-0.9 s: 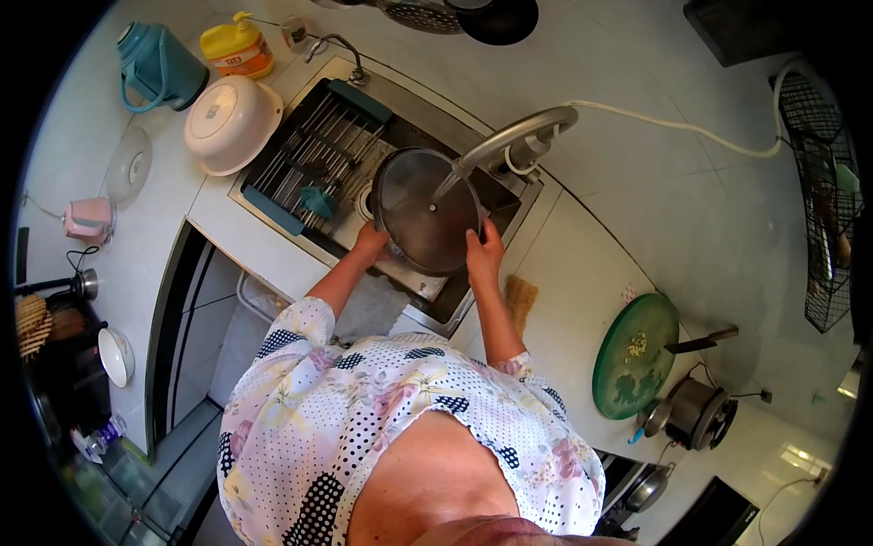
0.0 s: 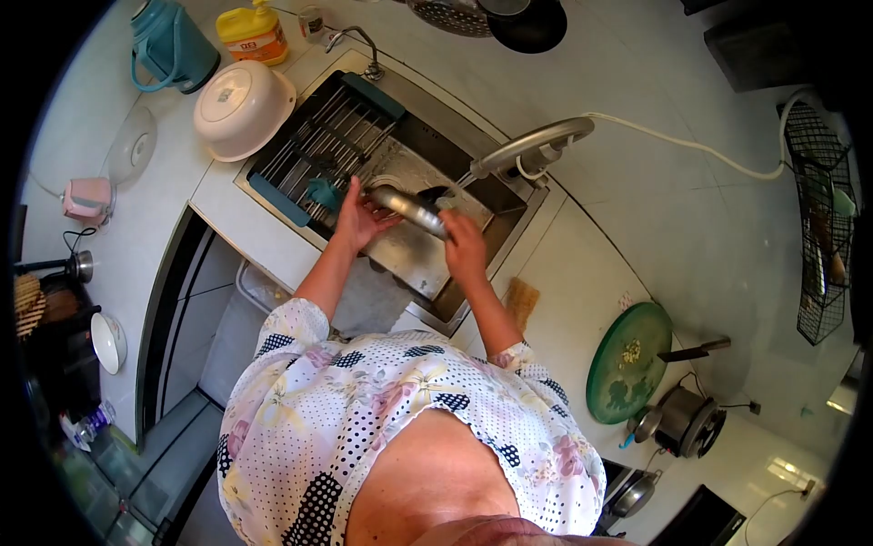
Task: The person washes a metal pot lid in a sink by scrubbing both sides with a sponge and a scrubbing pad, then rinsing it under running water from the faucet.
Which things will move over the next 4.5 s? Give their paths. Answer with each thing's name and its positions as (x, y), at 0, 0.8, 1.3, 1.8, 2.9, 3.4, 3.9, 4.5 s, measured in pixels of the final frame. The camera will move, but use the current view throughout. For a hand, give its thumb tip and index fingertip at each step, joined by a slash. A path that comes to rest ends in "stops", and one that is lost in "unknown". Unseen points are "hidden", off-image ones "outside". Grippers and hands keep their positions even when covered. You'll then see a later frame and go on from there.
metal pot lid with black handle: (409, 210) (404, 211) (431, 190) (441, 197) (422, 231) (428, 222) (443, 214) (445, 211)
dark steel wool scrubbing pad: (326, 164) (326, 164) (326, 164) (326, 164) (326, 164) (326, 164) (340, 145) (412, 177)
left hand: (366, 183)/(384, 193) (367, 221)/(371, 200) (378, 196)/(377, 186) (378, 205)/(379, 196) (377, 189)/(380, 191) (362, 158)/(359, 154) (343, 147)/(342, 138) (415, 186)/(410, 176)
right hand: (449, 239)/(447, 214) (428, 217)/(442, 191) (445, 207)/(461, 194) (446, 220)/(459, 204) (461, 227)/(474, 205) (478, 229)/(475, 224) (494, 232)/(487, 225) (488, 228)/(488, 220)

